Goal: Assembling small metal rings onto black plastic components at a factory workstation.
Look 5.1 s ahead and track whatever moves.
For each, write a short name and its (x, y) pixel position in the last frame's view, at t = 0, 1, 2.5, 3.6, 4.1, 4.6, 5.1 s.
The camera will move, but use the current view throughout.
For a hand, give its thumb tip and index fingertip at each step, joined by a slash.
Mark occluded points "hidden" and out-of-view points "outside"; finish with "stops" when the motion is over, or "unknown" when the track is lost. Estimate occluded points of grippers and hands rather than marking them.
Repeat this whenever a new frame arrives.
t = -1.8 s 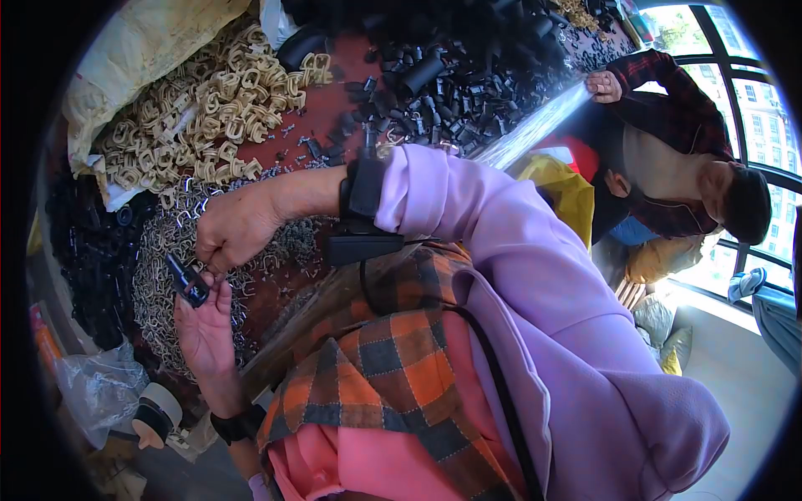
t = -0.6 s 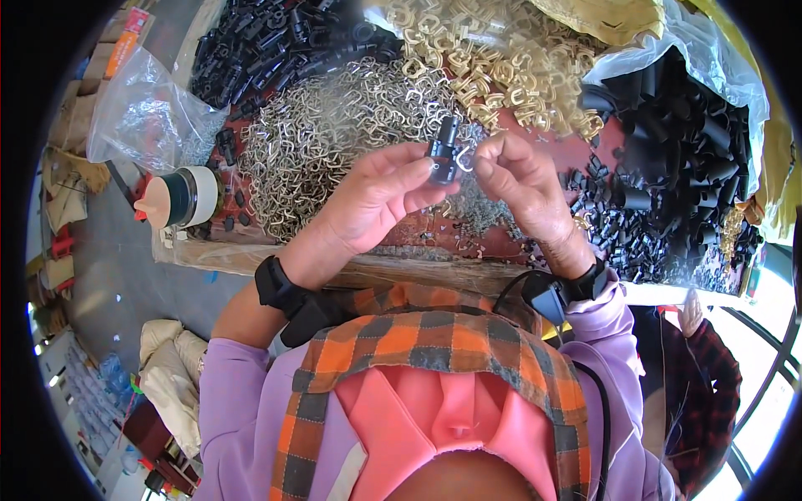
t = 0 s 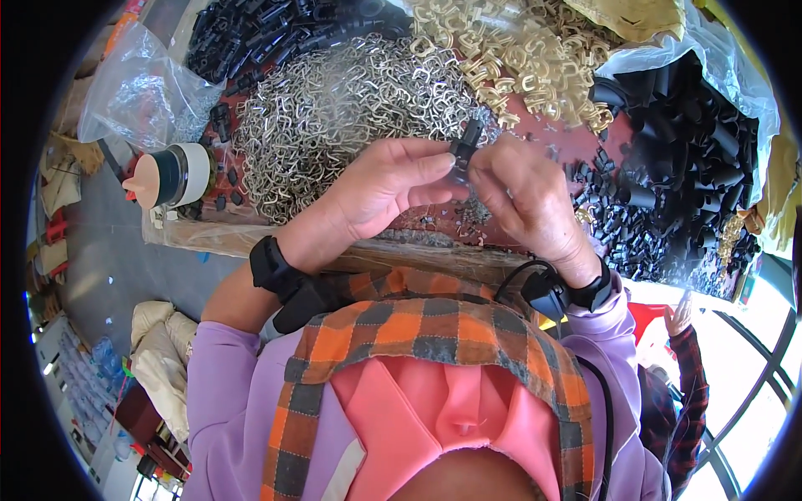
black plastic stem component: (465, 150) (463, 153) (471, 154) (473, 176) (474, 171) (377, 135) (406, 150)
beige plastic clip: hidden hidden (546, 149) (480, 171) (478, 169) (380, 146) (405, 161)
left hand: (440, 156)/(460, 149) (444, 163)/(462, 158) (456, 161)/(468, 160) (457, 170)/(466, 177) (456, 166)/(469, 173) (370, 144)/(391, 140) (386, 154)/(408, 151)
right hand: (479, 177)/(480, 168) (477, 182)/(483, 169) (556, 142)/(538, 144) (496, 160)/(487, 164) (486, 159)/(486, 153) (463, 170)/(467, 151) (455, 156)/(459, 146)

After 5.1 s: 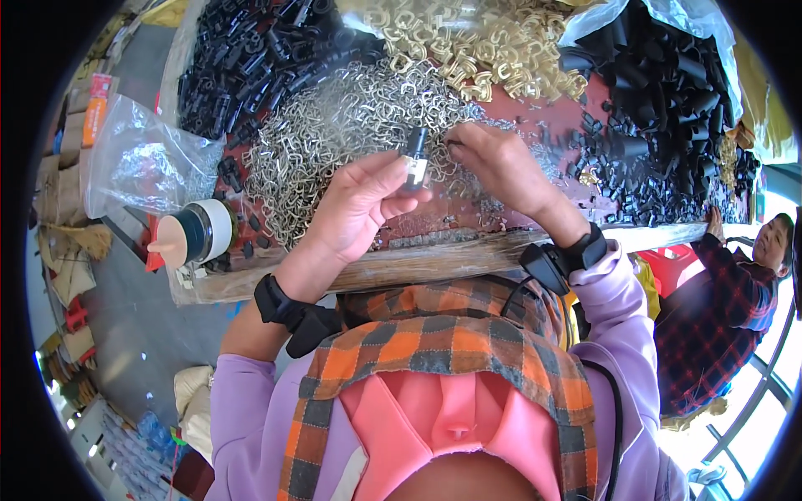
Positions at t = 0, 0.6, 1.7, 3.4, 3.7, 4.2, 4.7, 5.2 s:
black plastic stem component: (414, 159) (503, 176) (471, 234) hidden hidden hidden hidden hidden
beige plastic clip: (415, 169) (499, 189) (471, 243) hidden hidden hidden hidden hidden
left hand: (397, 167)/(415, 160) (488, 184)/(497, 180) (463, 238)/(474, 222) (510, 242)/(493, 200) (470, 209)/(453, 171) (495, 231)/(495, 229) (494, 228)/(487, 226) (479, 228)/(476, 225)
right hand: (457, 155)/(457, 145) (505, 211)/(517, 189) (628, 147)/(630, 122) (542, 282)/(542, 219) (636, 286)/(643, 282) (558, 227)/(551, 219) (557, 201)/(557, 193) (590, 199)/(591, 199)

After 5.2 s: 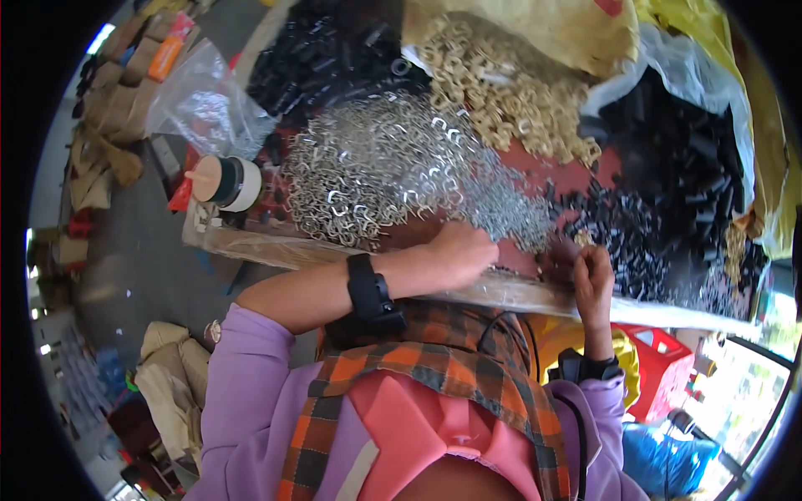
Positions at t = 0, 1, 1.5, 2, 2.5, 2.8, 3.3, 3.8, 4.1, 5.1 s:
left hand: (472, 262)/(470, 259) (474, 270)/(468, 264) (485, 262)/(484, 259) (517, 256)/(514, 250) (548, 264)/(550, 256) (544, 260)/(543, 253) (547, 250)/(542, 244) (547, 260)/(540, 254) (532, 256)/(527, 248) (232, 267)/(240, 241)
right hand: (583, 258)/(584, 258) (583, 254)/(582, 256) (585, 256)/(584, 254) (596, 253)/(595, 254) (561, 248)/(553, 243) (545, 259)/(537, 248) (554, 256)/(542, 248) (559, 256)/(547, 253) (558, 246)/(550, 251) (564, 256)/(562, 257)

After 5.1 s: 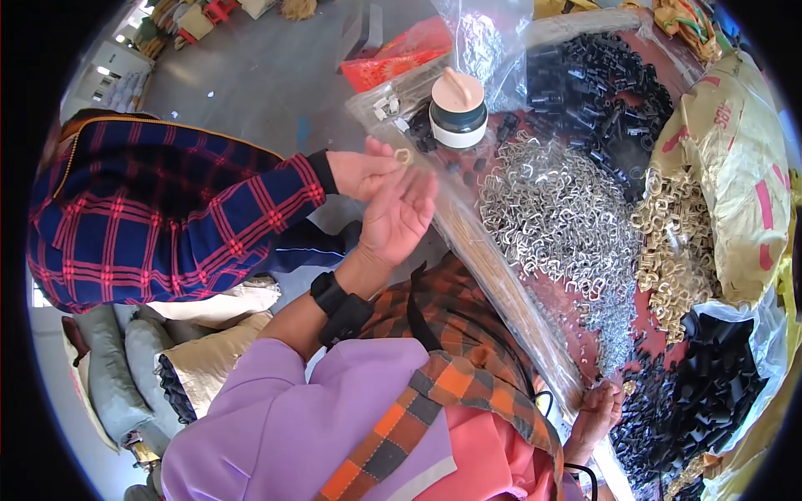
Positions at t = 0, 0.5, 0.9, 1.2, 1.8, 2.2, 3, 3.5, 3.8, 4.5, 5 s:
beige plastic clip: (403, 157) (422, 157) (488, 204) (556, 280) (611, 330) (639, 359) stops
black plastic stem component: hidden hidden hidden hidden hidden hidden hidden hidden hidden (614, 331) (610, 351)
left hand: (394, 177)/(415, 163) (410, 154)/(414, 142) (474, 186)/(487, 191) (564, 261)/(568, 276) (666, 285)/(651, 288) (628, 171)/(640, 166) (642, 105)/(644, 104) (635, 142)/(627, 128) (640, 152)/(633, 132) (629, 323)/(631, 328) (613, 333)/(616, 340)
right hand: (612, 390)/(609, 390) (610, 391)/(608, 388) (611, 391)/(609, 388) (606, 391)/(607, 388) (605, 397)/(604, 393) (604, 400)/(603, 395) (597, 394)/(591, 397) (594, 397)/(592, 395) (605, 394)/(602, 394) (605, 376)/(603, 377) (605, 372)/(608, 374)

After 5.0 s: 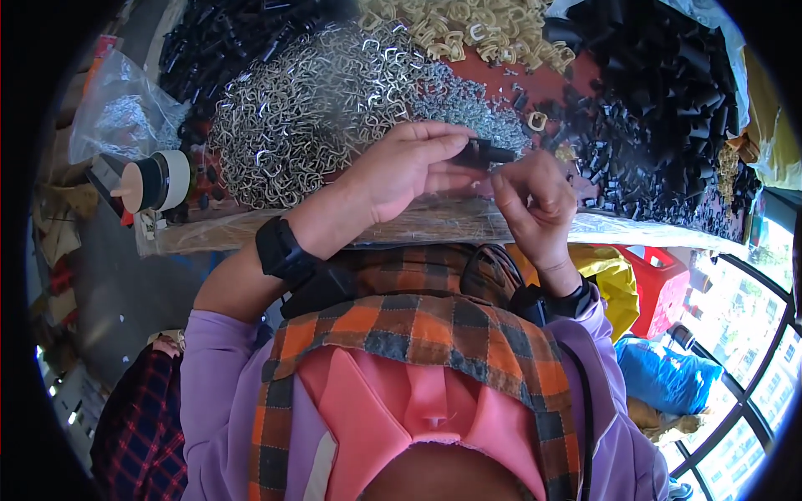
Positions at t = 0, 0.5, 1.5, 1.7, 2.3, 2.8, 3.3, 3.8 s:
black plastic stem component: (482, 154) (491, 160) (461, 155) (462, 157) (412, 141) (353, 151) (343, 126) (357, 119)
left hand: (459, 136)/(479, 136) (468, 158)/(481, 153) (441, 160)/(453, 155) (438, 160)/(456, 155) (383, 150)/(406, 143) (326, 164)/(345, 151) (322, 146)/(338, 130) (334, 145)/(348, 119)
right hand: (500, 180)/(505, 179) (494, 175)/(498, 170) (553, 149)/(556, 145) (590, 156)/(595, 154) (567, 138)/(568, 133) (397, 118)/(398, 104) (380, 113)/(378, 124) (391, 127)/(390, 134)

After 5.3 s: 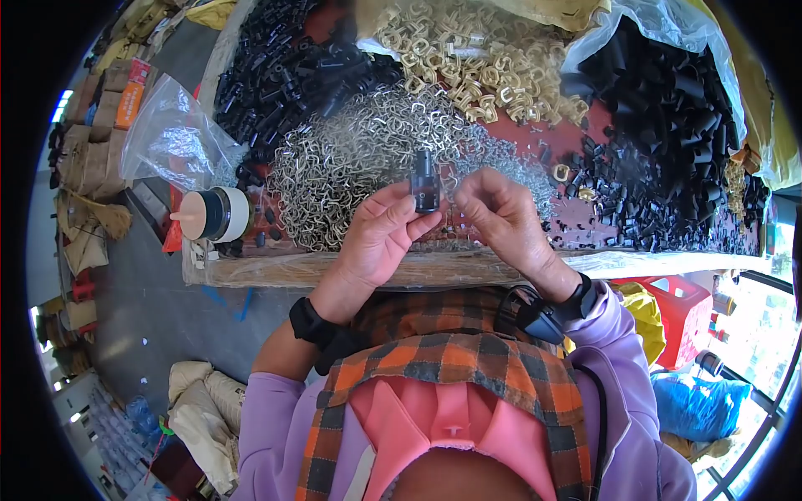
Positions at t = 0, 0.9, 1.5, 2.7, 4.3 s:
beige plastic clip: (561, 173) (561, 173) (561, 173) hidden (495, 219)
black plastic stem component: (425, 182) (440, 196) (449, 208) (471, 194) (490, 198)
silver metal ring: (452, 200) (460, 217) hidden hidden hidden
left hand: (407, 201)/(421, 183) (416, 210)/(437, 197) (429, 217)/(445, 211) (458, 207)/(468, 202) (474, 212)/(484, 197)
right hand: (459, 199)/(463, 199) (467, 210)/(473, 210) (465, 227)/(466, 222) (565, 174)/(565, 174) (506, 214)/(507, 216)

